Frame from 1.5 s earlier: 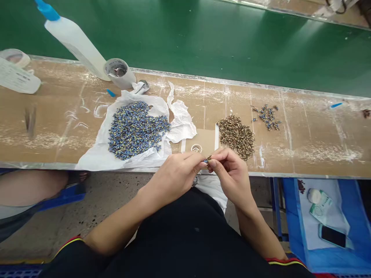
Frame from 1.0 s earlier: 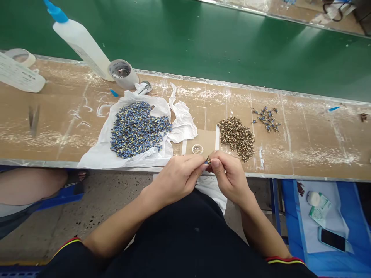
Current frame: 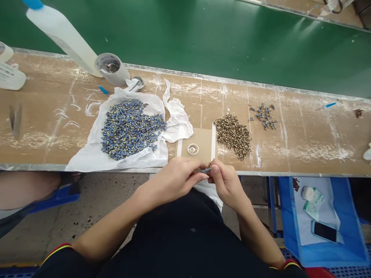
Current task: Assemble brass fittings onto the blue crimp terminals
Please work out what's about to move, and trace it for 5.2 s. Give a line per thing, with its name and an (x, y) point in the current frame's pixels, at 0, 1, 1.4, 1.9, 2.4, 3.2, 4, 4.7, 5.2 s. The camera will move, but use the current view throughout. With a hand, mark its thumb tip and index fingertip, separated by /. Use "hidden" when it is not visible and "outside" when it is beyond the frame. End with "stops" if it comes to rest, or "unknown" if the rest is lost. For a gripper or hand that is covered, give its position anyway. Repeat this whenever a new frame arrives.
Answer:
blue crimp terminal: hidden hidden (160, 147) (180, 150) (184, 155) (188, 157) stops
left hand: (202, 173)/(202, 173) (148, 132)/(148, 130) (160, 149)/(162, 147) (176, 153)/(183, 152) (182, 158)/(186, 157) (186, 160)/(190, 158) stops
right hand: (214, 166)/(214, 179) (278, 129)/(269, 135) (280, 136)/(271, 142) (210, 151)/(210, 151) (196, 151)/(194, 152) (201, 147)/(200, 150) (196, 155)/(194, 156) (194, 155)/(192, 158) (200, 149)/(198, 151)

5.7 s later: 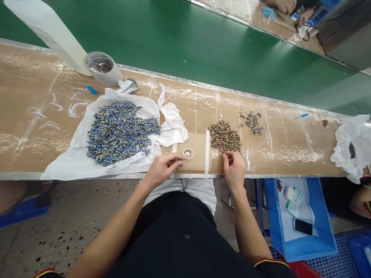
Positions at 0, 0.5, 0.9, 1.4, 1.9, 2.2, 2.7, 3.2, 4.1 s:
blue crimp terminal: (183, 160) (184, 161) (183, 162) (191, 164) (189, 164) (189, 164) (190, 171) (190, 173) (199, 172)
small brass fitting: hidden hidden hidden (198, 162) (192, 162) (192, 163) (192, 168) (193, 171) (202, 170)
left hand: (183, 163)/(185, 160) (183, 164)/(184, 161) (182, 166)/(184, 163) (189, 168)/(193, 166) (187, 167)/(190, 167) (186, 167)/(187, 171) (185, 172)/(181, 181) (186, 174)/(185, 182) (199, 175)/(196, 186)
right hand: (226, 155)/(225, 155) (221, 156)/(219, 153) (219, 155)/(216, 154) (200, 164)/(200, 162) (194, 165)/(193, 163) (194, 166)/(194, 167) (195, 172)/(198, 176) (195, 174)/(198, 178) (207, 170)/(203, 181)

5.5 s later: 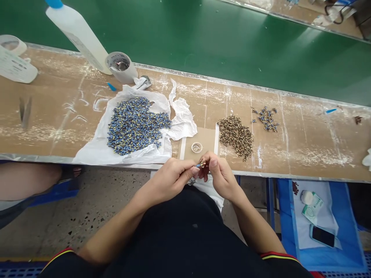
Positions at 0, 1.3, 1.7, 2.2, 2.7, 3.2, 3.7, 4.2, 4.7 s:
blue crimp terminal: hidden hidden hidden (182, 150) (187, 157) (190, 157) stops
thin applicator pin: hidden hidden hidden hidden (196, 147) (195, 146) (197, 151) (194, 155) (193, 155)
left hand: (199, 170)/(198, 181) (158, 137)/(156, 138) (161, 148)/(164, 148) (181, 151)/(183, 153) (186, 160)/(189, 159) (190, 158)/(191, 158) stops
right hand: (211, 160)/(200, 171) (277, 128)/(275, 130) (277, 138)/(276, 137) (207, 149)/(207, 147) (200, 148)/(199, 149) (199, 145)/(197, 147) (203, 150)/(201, 151) (199, 153)/(197, 153) (198, 154)/(196, 153)

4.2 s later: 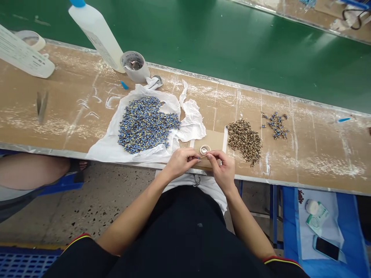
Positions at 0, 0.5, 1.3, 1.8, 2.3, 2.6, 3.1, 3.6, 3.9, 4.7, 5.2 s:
thin applicator pin: (204, 157) (203, 157) (203, 156) (207, 149) (202, 155) (202, 156) (208, 151) hidden hidden hidden hidden
left hand: (198, 160)/(202, 159) (198, 160)/(201, 160) (200, 160)/(201, 159) (199, 159)/(199, 158) (198, 159)/(200, 159) (198, 159)/(201, 159) (199, 160)/(200, 158) (199, 158)/(199, 158) (200, 159)/(202, 159) (206, 162)/(207, 162) (203, 160)/(205, 159)
right hand: (209, 155)/(206, 155) (209, 156)/(206, 155) (210, 154)/(207, 154) (213, 148)/(210, 150) (207, 155)/(205, 157) (207, 155)/(204, 156) (214, 152)/(212, 153) (240, 149)/(237, 148) (236, 147)/(233, 147) (233, 150)/(231, 153) (233, 154)/(232, 153)

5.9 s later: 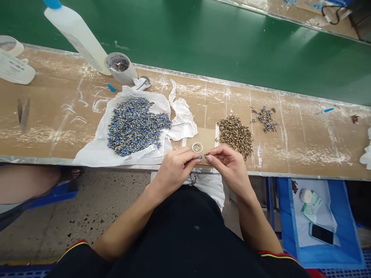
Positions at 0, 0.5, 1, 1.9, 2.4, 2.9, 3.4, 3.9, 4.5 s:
blue crimp terminal: (200, 158) (200, 162) (200, 167) (201, 163) (200, 161) (203, 164) (205, 171) (197, 166) (173, 134)
small brass fitting: (206, 155) (203, 160) (202, 165) (204, 161) (202, 159) (206, 163) (206, 168) (199, 164) (178, 134)
left hand: (199, 159)/(202, 160) (199, 163)/(197, 167) (197, 167)/(194, 173) (200, 168)/(199, 168) (199, 163)/(197, 175) (203, 166)/(196, 178) (201, 171)/(196, 184) (192, 165)/(189, 177) (170, 137)/(163, 154)
right hand: (208, 158)/(210, 157) (204, 164)/(206, 163) (204, 169)/(206, 170) (206, 164)/(209, 165) (207, 161)/(205, 160) (209, 160)/(208, 174) (207, 171)/(209, 182) (200, 164)/(201, 177) (186, 130)/(177, 139)

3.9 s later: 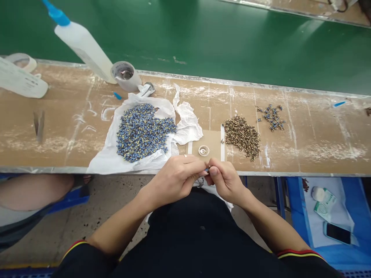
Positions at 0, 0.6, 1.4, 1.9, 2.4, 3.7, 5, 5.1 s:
blue crimp terminal: (207, 170) (183, 140) (222, 136) (248, 140) (241, 145) (229, 145) stops
small brass fitting: (208, 168) (187, 140) (225, 136) (253, 138) (244, 145) (232, 144) (230, 148) (230, 148)
left hand: (201, 170)/(199, 182) (180, 143)/(173, 160) (220, 132)/(223, 154) (248, 141)/(240, 153) (241, 146)/(233, 158) (228, 141)/(216, 164) (228, 148)/(217, 165) (228, 150)/(219, 166)
right hand: (209, 168)/(211, 181) (196, 136)/(186, 145) (229, 136)/(225, 140) (259, 139)/(252, 147) (250, 144)/(244, 158) (252, 138)/(235, 137) (235, 144)/(232, 162) (235, 145)/(232, 162)

